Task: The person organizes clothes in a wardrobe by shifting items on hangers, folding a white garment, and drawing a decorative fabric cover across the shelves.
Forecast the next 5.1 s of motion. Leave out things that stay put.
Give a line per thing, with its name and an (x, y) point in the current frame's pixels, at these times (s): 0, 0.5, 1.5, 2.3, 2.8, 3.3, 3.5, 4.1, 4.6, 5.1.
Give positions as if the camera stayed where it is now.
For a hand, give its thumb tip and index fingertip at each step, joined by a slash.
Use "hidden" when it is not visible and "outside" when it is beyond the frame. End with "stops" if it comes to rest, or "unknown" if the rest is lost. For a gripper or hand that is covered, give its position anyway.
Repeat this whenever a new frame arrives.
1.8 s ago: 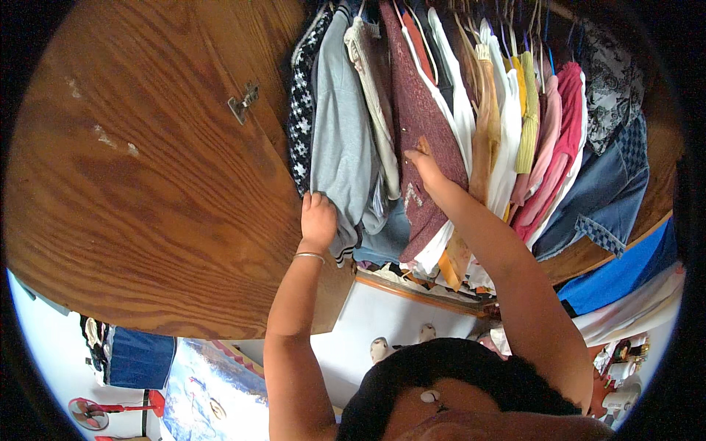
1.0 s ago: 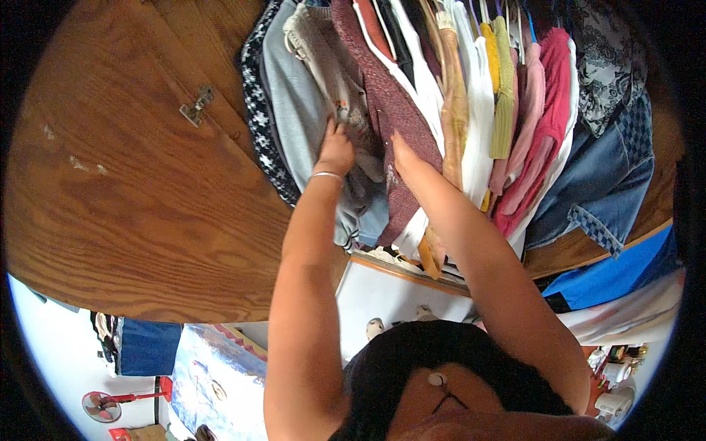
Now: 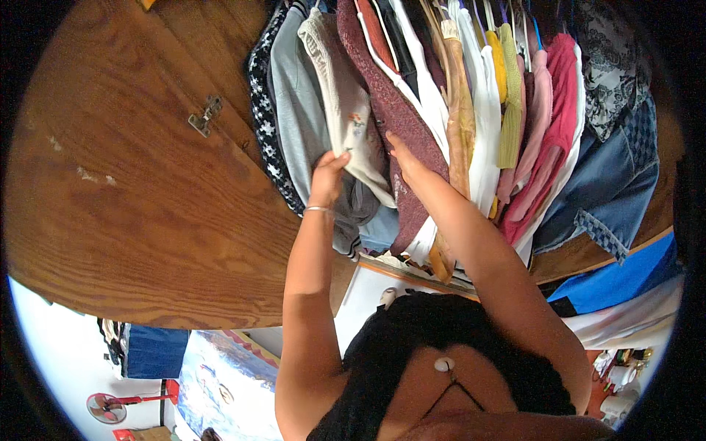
cream knit vest: (347, 110) (328, 130) (331, 139) (324, 136) (333, 147) (328, 155) (327, 150) (297, 44) stops
light blue-gray jacket: (300, 116) (300, 116) (300, 116) (300, 116) (300, 116) (300, 116) (300, 116) (329, 103) (339, 87) (338, 94)
maroon knit sweater: (406, 127) (398, 130) (401, 139) (401, 139) (401, 139) (401, 139) (401, 139) (386, 128) (397, 109) (394, 123)
dark gray garment: hidden hidden hidden hidden hidden hidden hidden (293, 112) (297, 128) (308, 123)
left hand: (346, 154)/(350, 148) (299, 168)/(308, 158) (303, 167)/(315, 162) (354, 194)/(348, 188) (360, 233)/(358, 225) (341, 213)/(345, 201) (354, 222)/(360, 212) (391, 197)/(394, 183) (284, 162)/(247, 152) (318, 134)/(317, 108)
right hand: (385, 134)/(396, 132) (364, 153)/(358, 144) (374, 158)/(368, 129) (357, 180)/(361, 186) (356, 168)/(364, 170) (369, 191)/(368, 190) (365, 211)/(363, 207) (317, 181)/(308, 164) (349, 143)/(362, 115) (347, 144)/(356, 116)

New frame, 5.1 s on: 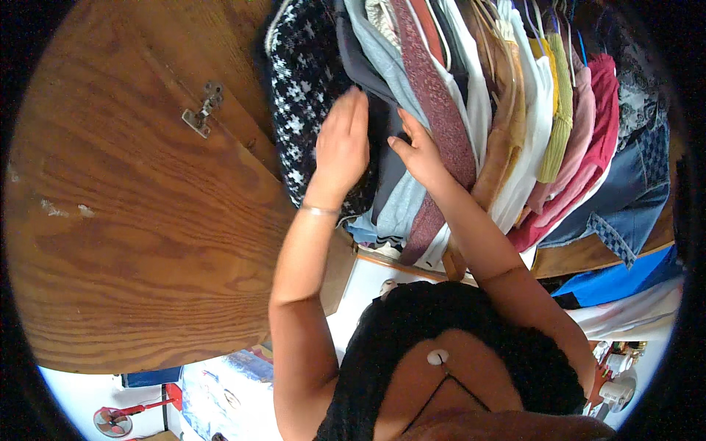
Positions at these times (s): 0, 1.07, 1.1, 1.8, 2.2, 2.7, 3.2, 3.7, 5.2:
light blue-gray jacket: (395, 83) (384, 79) (377, 78) (382, 72) (375, 54) stops
maroon knit sweater: (443, 121) (433, 121) (429, 121) (438, 111) (433, 117) stops
black and white houndstooth cardigan: (309, 105) (292, 130) (291, 129) (308, 91) (366, 108) (388, 99) (386, 116) (384, 128) (393, 113)
dark gray garment: (381, 116) (382, 92) (374, 90) (361, 98) (325, 56) (325, 56) (325, 56) hidden hidden
fuzzy white sweater: (275, 28) (275, 28) (275, 28) (275, 28) (275, 28) (275, 28) (301, 83) (308, 117) (363, 125)
black garment: hidden hidden hidden hidden (293, 114) (293, 114) (293, 114) (293, 114) (309, 108)
left hand: (360, 124)/(362, 95) (366, 175)/(362, 177) (366, 173)/(361, 176) (359, 154)/(343, 127) (412, 178)/(405, 156) (394, 182)/(381, 163) (348, 148)/(342, 138) (329, 187)/(326, 181) (325, 184)/(313, 175)
right hand: (387, 138)/(397, 107) (389, 159)/(382, 143) (386, 160)/(379, 144) (397, 155)/(396, 122) (403, 142)/(398, 135) (365, 130)/(371, 102) (368, 124)/(377, 106) (377, 134)/(376, 111) (359, 134)/(375, 111)

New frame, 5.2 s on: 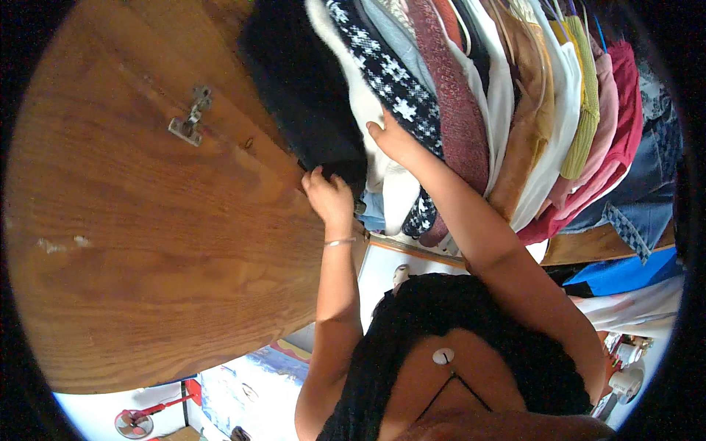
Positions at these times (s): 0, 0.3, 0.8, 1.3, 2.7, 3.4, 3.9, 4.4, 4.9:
black and white houndstooth cardigan: (399, 99) (389, 96) (388, 88) (387, 83) (383, 88) stops
fuzzy white sweater: (370, 116) (367, 115) (358, 99) (347, 88) (316, 50) stops
black garment: (309, 99) (307, 102) (305, 93) (315, 90) (358, 117) (359, 120) (357, 118) (357, 117) (357, 97)
dark denim jacket: hidden hidden hidden (272, 113) (272, 113) (289, 106) (288, 102) (294, 104) (298, 99)
left hand: (333, 178)/(319, 169) (343, 175)/(338, 162) (375, 140)/(372, 139) (382, 143)/(380, 143) (363, 177)/(356, 172) (350, 166)/(346, 161) (344, 173)/(336, 173) (353, 147)/(346, 140) (347, 158)/(349, 149)
right hand: (366, 124)/(380, 98) (362, 127)/(371, 111) (369, 138)/(374, 110) (378, 138)/(377, 102) (352, 139)/(364, 110) (362, 144)/(368, 111) (361, 144)/(366, 110) (362, 146)/(364, 112) (370, 148)/(361, 122)

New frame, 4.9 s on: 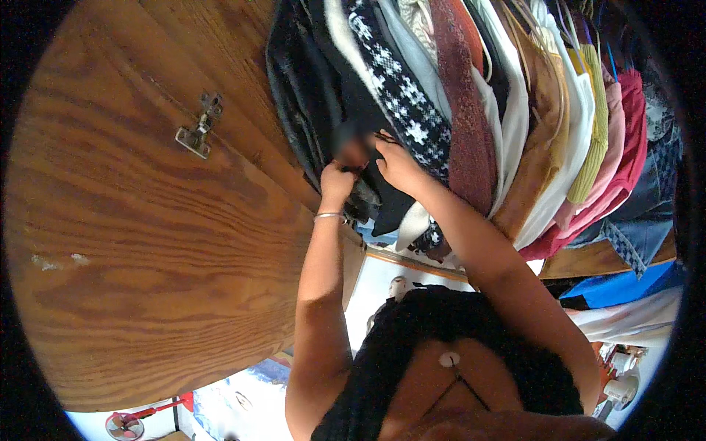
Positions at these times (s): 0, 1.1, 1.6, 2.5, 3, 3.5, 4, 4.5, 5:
black garment: (366, 110) (368, 118) (368, 131) (363, 117) (369, 123) (388, 81) (404, 92) (389, 75) (388, 74)
dark denim jacket: (311, 110) (324, 146) (312, 139) (303, 142) (323, 116) (359, 118) (379, 135) (368, 137) (369, 132)
left hand: (352, 170)/(354, 161) (328, 188)/(330, 176) (347, 204)/(343, 199) (392, 177)/(386, 168) (352, 163)/(318, 158) (423, 166)/(415, 160) (432, 180)/(424, 166) (433, 178)/(419, 165) (431, 176)/(418, 162)
right hand: (377, 162)/(369, 136) (367, 175)/(364, 158) (378, 137)/(386, 135) (359, 147)/(370, 136) (381, 153)/(387, 140) (379, 154)/(390, 128) (389, 159)/(397, 126) (381, 161)/(384, 126) (380, 160)/(380, 126)

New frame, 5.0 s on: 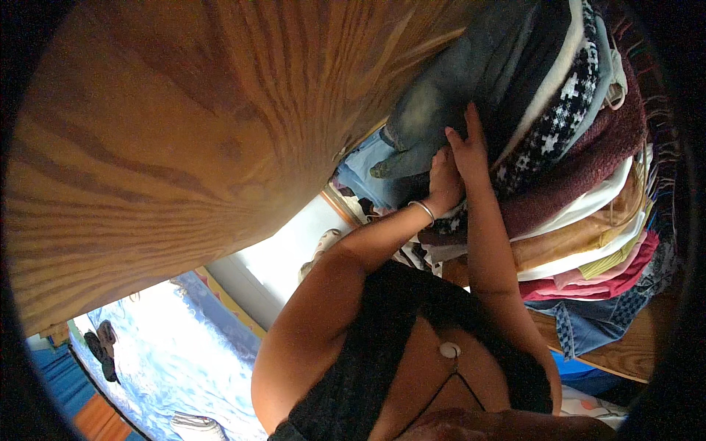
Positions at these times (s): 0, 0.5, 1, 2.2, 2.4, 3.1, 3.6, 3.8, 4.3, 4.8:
black garment: (529, 83) (575, 71) (575, 71) hidden hidden hidden hidden hidden hidden hidden
dark denim jacket: (452, 99) (437, 60) (480, 64) hidden hidden hidden hidden hidden hidden hidden
wooden wardrobe door: (193, 121) (193, 121) (193, 121) hidden hidden (499, 1) (451, 81) (446, 73) (464, 80) (466, 82)
white persimmon-print curtain: (587, 410) (587, 410) (587, 410) (587, 410) (587, 410) (587, 410) (587, 410) (540, 423) outside outside
left hand: (460, 172)/(459, 153) (410, 156)/(409, 145) (409, 205)/(410, 179) (301, 340)/(285, 332) (389, 368)/(363, 322) (511, 279)/(510, 270) (527, 258)/(524, 257) (525, 253)/(523, 250) (533, 265)/(528, 264) (533, 265)/(528, 262)
right hand: (447, 129)/(469, 103) (402, 197)/(392, 173) (407, 156)/(407, 118) (420, 262)/(415, 243) (374, 289)/(371, 259) (468, 317)/(480, 302) (493, 370)/(498, 363) (515, 385)/(522, 382) (517, 414)/(518, 412) (501, 431)/(500, 427)

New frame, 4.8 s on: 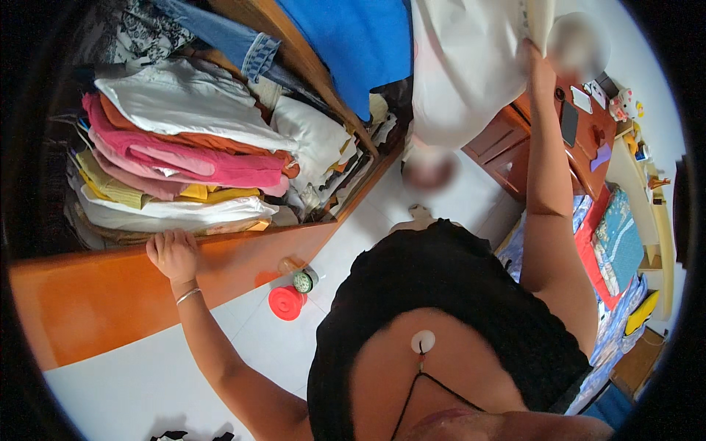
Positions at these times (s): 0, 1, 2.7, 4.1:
wooden wardrobe door: (143, 289) (121, 276) hidden hidden
white persimmon-print curtain: (469, 66) (296, 79) hidden (201, 54)
right hand: (528, 43)/(523, 44) (275, 147)/(266, 129) outside (406, 13)/(394, 19)

